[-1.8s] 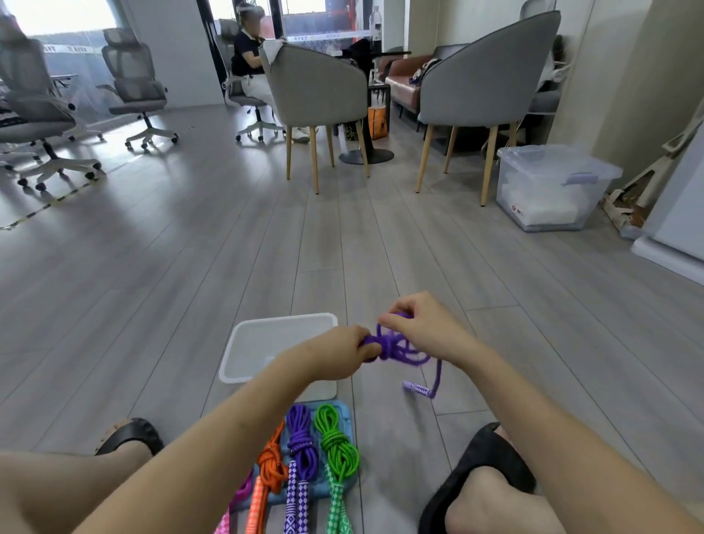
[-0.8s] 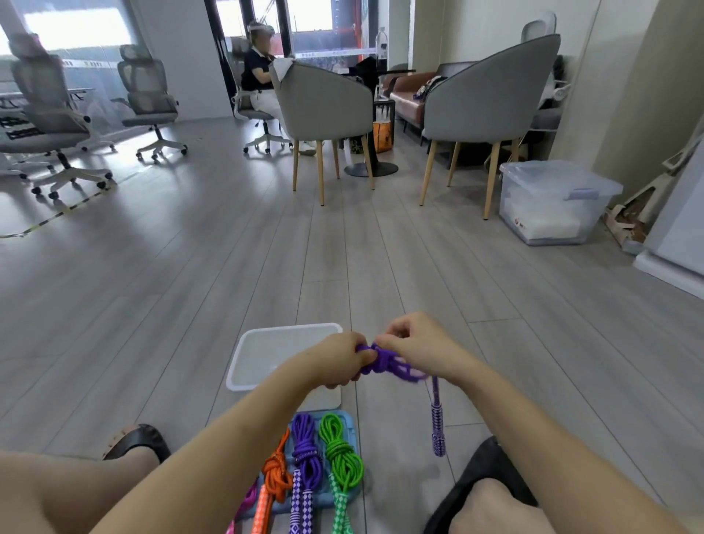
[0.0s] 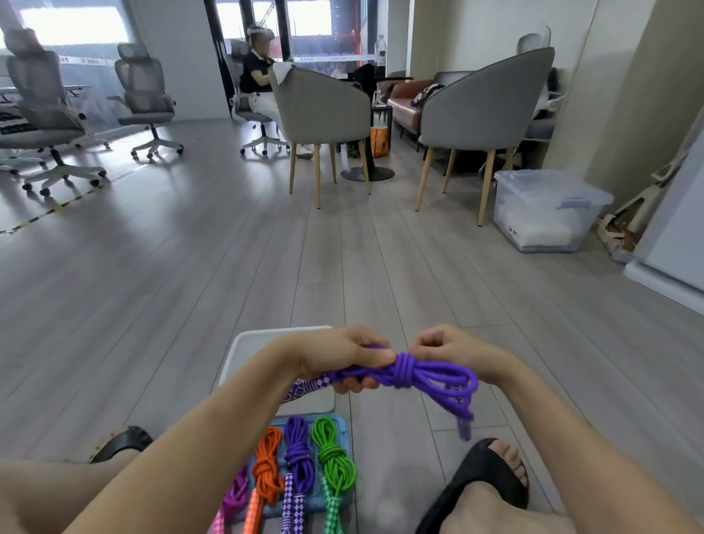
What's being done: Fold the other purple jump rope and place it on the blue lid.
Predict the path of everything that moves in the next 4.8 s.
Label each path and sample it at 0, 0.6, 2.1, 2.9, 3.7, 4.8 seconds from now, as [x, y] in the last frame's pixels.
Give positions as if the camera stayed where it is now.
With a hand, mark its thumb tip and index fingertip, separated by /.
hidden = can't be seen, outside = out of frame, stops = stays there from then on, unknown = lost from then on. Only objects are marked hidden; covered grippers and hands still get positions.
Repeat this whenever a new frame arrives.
purple jump rope: [404, 371] [370, 323] [393, 279] [389, 270] [389, 279] [384, 299]
left hand: [395, 355]/[387, 372] [359, 321]/[360, 337] [384, 302]/[385, 307] [385, 292]/[395, 291] [379, 303]/[395, 291] [385, 271]/[399, 304]
right hand: [408, 357]/[413, 366] [378, 326]/[381, 340] [408, 286]/[389, 279] [402, 282]/[391, 272] [401, 305]/[389, 276] [389, 309]/[397, 331]

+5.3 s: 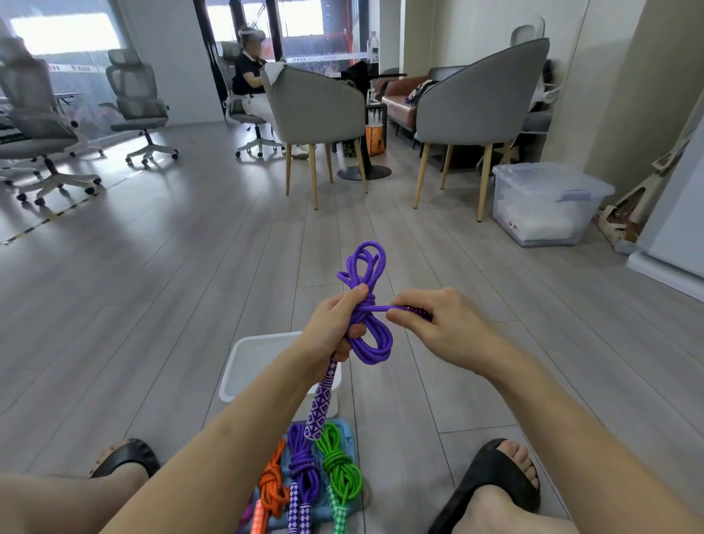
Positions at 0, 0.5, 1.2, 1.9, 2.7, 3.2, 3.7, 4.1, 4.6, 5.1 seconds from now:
purple jump rope: [364, 306] [374, 299] [359, 281] [360, 280] [360, 277] [358, 268] [357, 275] [344, 270] [361, 270] [363, 279]
left hand: [366, 285]/[373, 308] [369, 274]/[388, 302] [362, 264]/[378, 281] [363, 267]/[377, 281] [371, 268]/[373, 284] [368, 263]/[373, 273] [368, 272]/[371, 279] [356, 263]/[359, 270] [357, 249]/[368, 272] [358, 265]/[371, 285]
right hand: [389, 310]/[396, 320] [405, 300]/[407, 316] [403, 360]/[405, 359] [386, 314]/[381, 305] [378, 315]/[369, 296] [381, 305]/[389, 283] [376, 317]/[366, 294] [373, 305]/[370, 287] [377, 297]/[393, 271] [398, 279]/[383, 278]

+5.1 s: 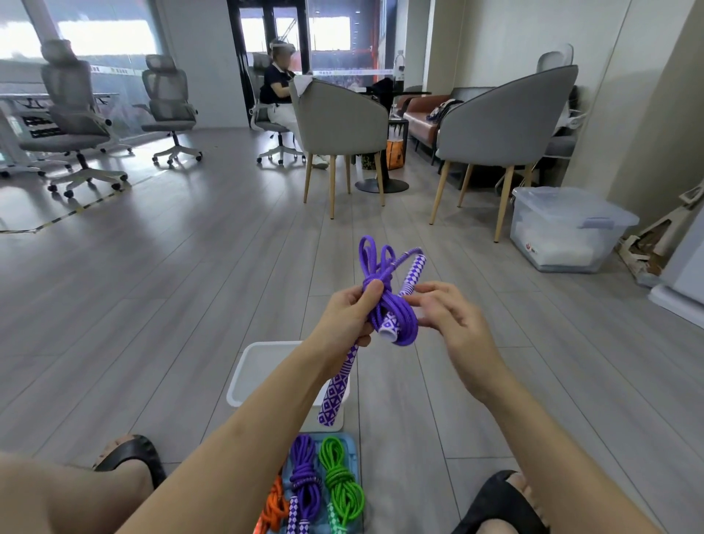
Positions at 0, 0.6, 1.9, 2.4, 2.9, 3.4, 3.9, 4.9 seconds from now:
purple jump rope: [384, 295] [392, 298] [381, 314] [403, 333] [400, 328] [416, 346] [415, 347] [398, 362]
left hand: [380, 281]/[391, 302] [397, 296]/[400, 296] [391, 317]/[391, 311] [413, 339]/[419, 311] [413, 328]/[422, 305] [429, 337]/[432, 343] [428, 340]/[427, 342] [385, 367]/[389, 359]
right hand: [421, 299]/[404, 295] [424, 304]/[413, 296] [408, 372]/[402, 353] [427, 300]/[430, 278] [422, 297]/[423, 284] [431, 302]/[427, 304] [432, 291]/[436, 294] [399, 339]/[393, 341]

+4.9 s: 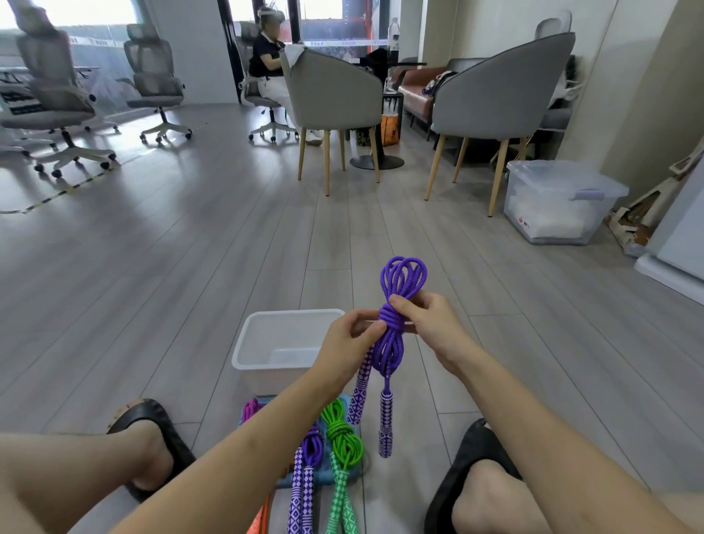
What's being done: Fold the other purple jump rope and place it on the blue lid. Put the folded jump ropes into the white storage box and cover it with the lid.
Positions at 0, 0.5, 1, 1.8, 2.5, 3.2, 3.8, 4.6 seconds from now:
purple jump rope: [393, 319] [359, 380] [356, 423] [346, 428] [352, 354] [286, 225] [307, 314] [314, 317]
green jump rope: [341, 434] [341, 434] [341, 434] [333, 435] [336, 352] [272, 224] [302, 310] [310, 316]
left hand: [381, 324]/[384, 317] [319, 394]/[318, 377] [310, 428]/[303, 420] [297, 433]/[304, 416] [296, 391]/[300, 387] [244, 317]/[246, 311] [252, 365]/[246, 338] [257, 370]/[248, 338]
right hand: [394, 297]/[388, 300] [351, 361]/[349, 365] [345, 410]/[351, 420] [319, 442]/[336, 426] [328, 362]/[333, 352] [261, 228]/[270, 223] [294, 310]/[302, 307] [304, 324]/[312, 312]

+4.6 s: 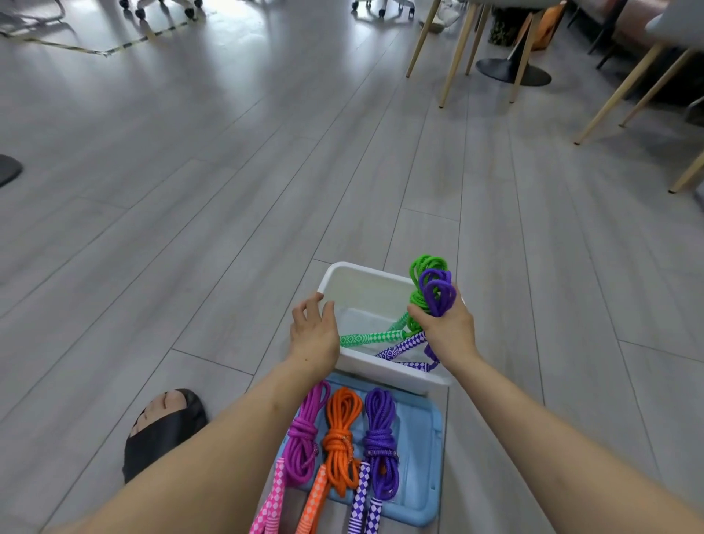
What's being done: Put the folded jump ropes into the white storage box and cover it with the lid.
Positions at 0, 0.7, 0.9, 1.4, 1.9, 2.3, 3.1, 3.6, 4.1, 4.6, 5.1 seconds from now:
purple jump rope: [436, 310] [432, 309] [420, 314] [388, 342] [371, 344] [386, 355] stops
green jump rope: [420, 297] [419, 296] [411, 297] [360, 325] [376, 325] [397, 330] stops
purple jump rope: [381, 443] [381, 443] [381, 443] [381, 443] [381, 443] [381, 443] [376, 440] [389, 459] [421, 468] [498, 394] [499, 218]
orange jump rope: [339, 440] [339, 440] [339, 440] [339, 440] [339, 440] [339, 440] [345, 424] [361, 447] [383, 425] [434, 331] [437, 192]
left hand: [331, 343]/[328, 297] [330, 342]/[329, 298] [331, 341]/[330, 298] [332, 337]/[331, 298] [332, 338]/[331, 298] [332, 340]/[332, 299] [345, 439]/[328, 442] [365, 454]/[348, 457] [384, 462]/[390, 453] [440, 376]/[425, 367] [355, 244]/[357, 242]
right hand: [410, 306]/[425, 292] [407, 296]/[424, 291] [398, 304]/[415, 293] [385, 342]/[381, 317] [380, 352]/[374, 322] [380, 340]/[379, 309] [370, 439]/[392, 432] [382, 458]/[397, 453] [395, 463]/[388, 450] [452, 367]/[454, 355] [457, 169]/[461, 167]

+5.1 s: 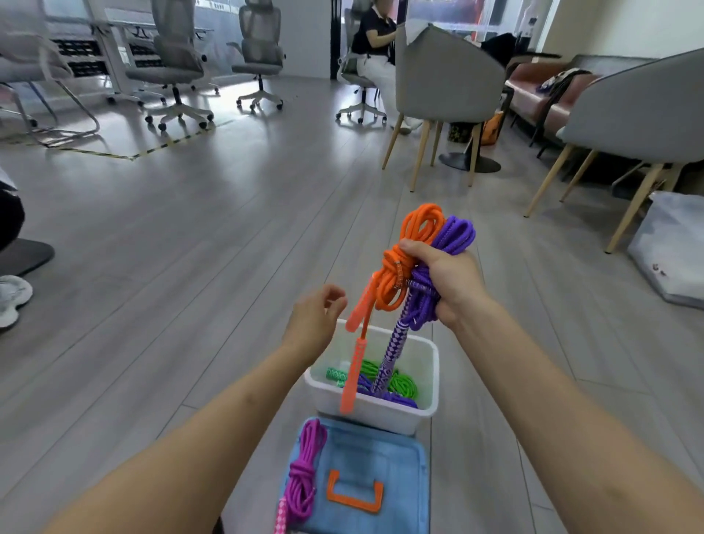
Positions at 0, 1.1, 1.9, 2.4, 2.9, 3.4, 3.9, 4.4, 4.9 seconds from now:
purple jump rope: [433, 275] [420, 363] [431, 360] [443, 362] [444, 359] [397, 362] [375, 374] [370, 388] [371, 389]
orange jump rope: [400, 260] [399, 353] [411, 353] [420, 351] [422, 353] [388, 343] [375, 346] [371, 357] [371, 358]
left hand: [342, 298]/[343, 298] [319, 367]/[323, 343] [369, 365]/[372, 366] [383, 369]/[378, 368] [379, 370]/[388, 360] [336, 362]/[344, 350] [336, 356]/[344, 340] stops
right hand: [401, 246]/[405, 245] [406, 340]/[417, 346] [418, 337]/[428, 344] [427, 335]/[436, 342] [429, 338]/[440, 342] [400, 353]/[402, 337] [383, 371]/[384, 344] [374, 389]/[373, 353] [378, 384]/[377, 352]

